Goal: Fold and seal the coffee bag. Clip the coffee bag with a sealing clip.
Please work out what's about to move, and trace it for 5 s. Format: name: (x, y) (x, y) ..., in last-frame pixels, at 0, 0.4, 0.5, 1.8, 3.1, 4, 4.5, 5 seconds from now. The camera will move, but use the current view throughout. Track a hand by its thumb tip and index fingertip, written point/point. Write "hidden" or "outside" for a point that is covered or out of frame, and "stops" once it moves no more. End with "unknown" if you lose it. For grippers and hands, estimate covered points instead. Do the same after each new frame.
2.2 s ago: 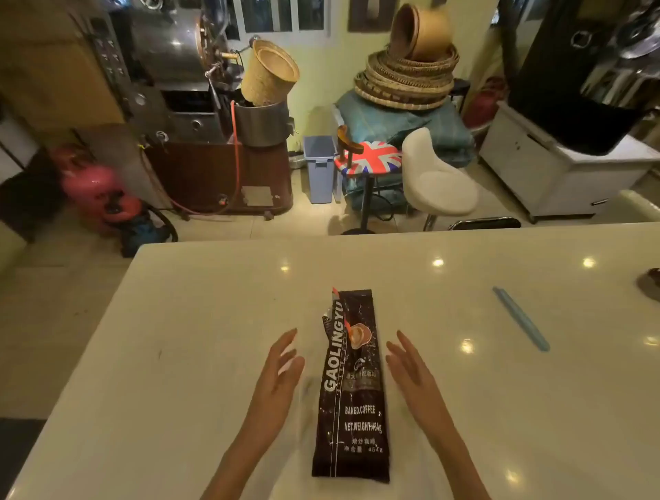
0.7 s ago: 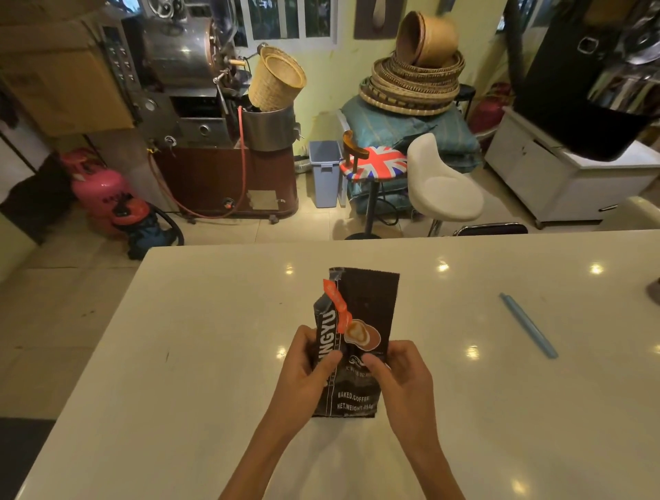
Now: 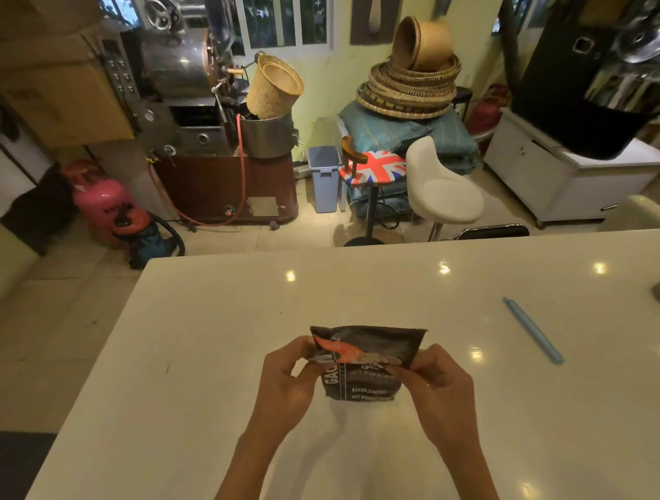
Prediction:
dark brown coffee bag: (364, 363) (367, 351) (368, 352) (346, 372) (427, 389) (427, 383) (427, 388) (410, 380)
light blue sealing clip: (534, 331) (534, 331) (534, 331) (534, 331) (532, 326) (469, 370) (465, 375) (487, 339)
left hand: (329, 358)/(337, 345) (346, 359)/(339, 349) (338, 360)/(332, 350) (329, 329)/(333, 334) (404, 347)/(422, 353) (410, 336)/(422, 351) (407, 335)/(412, 352) (393, 336)/(403, 333)
right hand: (389, 370)/(402, 373) (389, 360)/(403, 366) (392, 361)/(405, 365) (361, 338)/(363, 337) (527, 339)/(534, 327) (451, 379)/(448, 361) (457, 380)/(442, 358) (510, 354)/(508, 346)

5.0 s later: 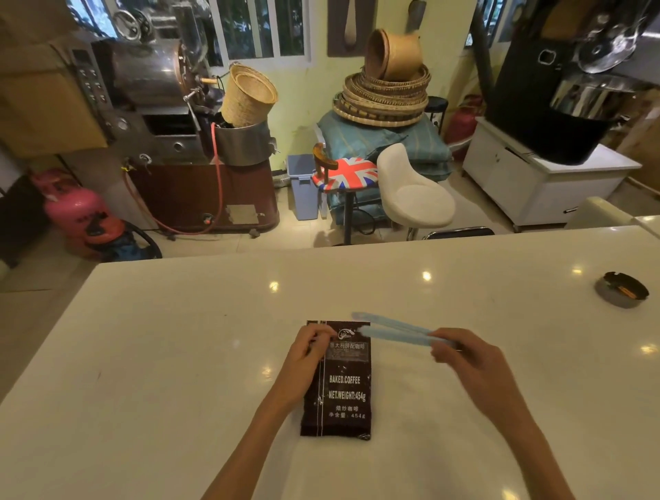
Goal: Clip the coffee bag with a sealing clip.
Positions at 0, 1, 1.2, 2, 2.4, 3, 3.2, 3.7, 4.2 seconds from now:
dark brown coffee bag: (339, 378) (353, 387) (352, 388) (352, 378) (347, 377) stops
light blue sealing clip: (404, 333) (363, 339) (363, 340) (350, 331) (345, 333) stops
left hand: (325, 334)/(336, 331) (346, 348)/(315, 316) (346, 348)/(317, 315) (342, 343)/(321, 316) (340, 341)/(332, 330) (340, 339)/(326, 327) (324, 330)/(324, 330) (323, 331)/(323, 334) (322, 330)/(322, 336)
right hand: (435, 348)/(430, 340) (388, 345)/(391, 332) (387, 350)/(390, 338) (370, 337)/(377, 318) (357, 331)/(361, 327) (356, 333)/(361, 333) (354, 331)/(360, 334) (346, 334)/(361, 330) (345, 335)/(360, 331)

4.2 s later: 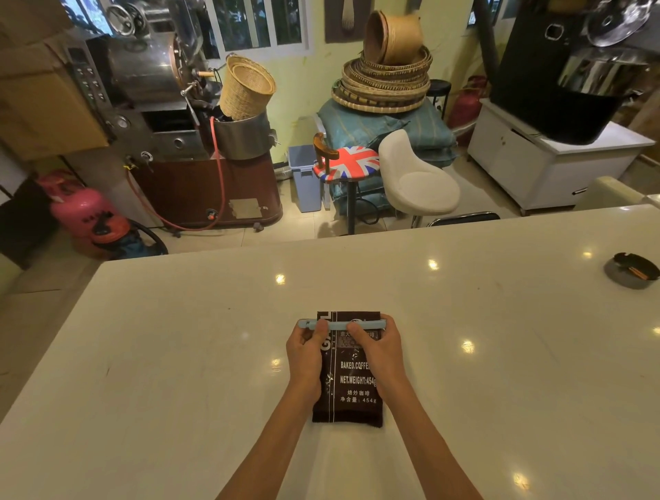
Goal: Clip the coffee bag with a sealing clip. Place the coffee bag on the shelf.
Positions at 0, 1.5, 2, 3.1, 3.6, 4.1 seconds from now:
dark brown coffee bag: (349, 368) (342, 367) (288, 359) outside hidden hidden
light blue sealing clip: (342, 325) (332, 325) (271, 318) (370, 466) hidden hidden
left hand: (323, 320)/(324, 326) (328, 328)/(307, 315) (260, 347)/(267, 352) (326, 495)/(337, 486) unknown
right hand: (347, 325)/(362, 321) (350, 321)/(354, 308) (311, 320)/(296, 337) outside unknown

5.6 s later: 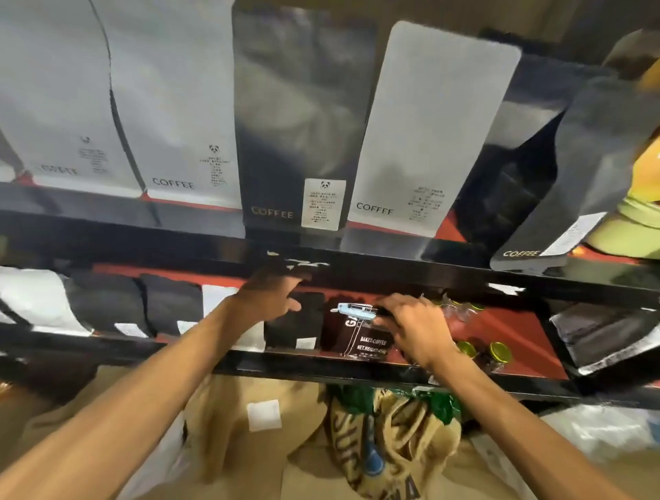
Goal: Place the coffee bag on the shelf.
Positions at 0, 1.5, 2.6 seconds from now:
light blue sealing clip: (362, 312) (345, 311) (359, 312)
left hand: (300, 306)/(305, 275) (300, 314)/(300, 310) (306, 310)/(309, 281)
right hand: (375, 317)/(373, 301) (356, 317)/(355, 297) (356, 353)/(378, 335)

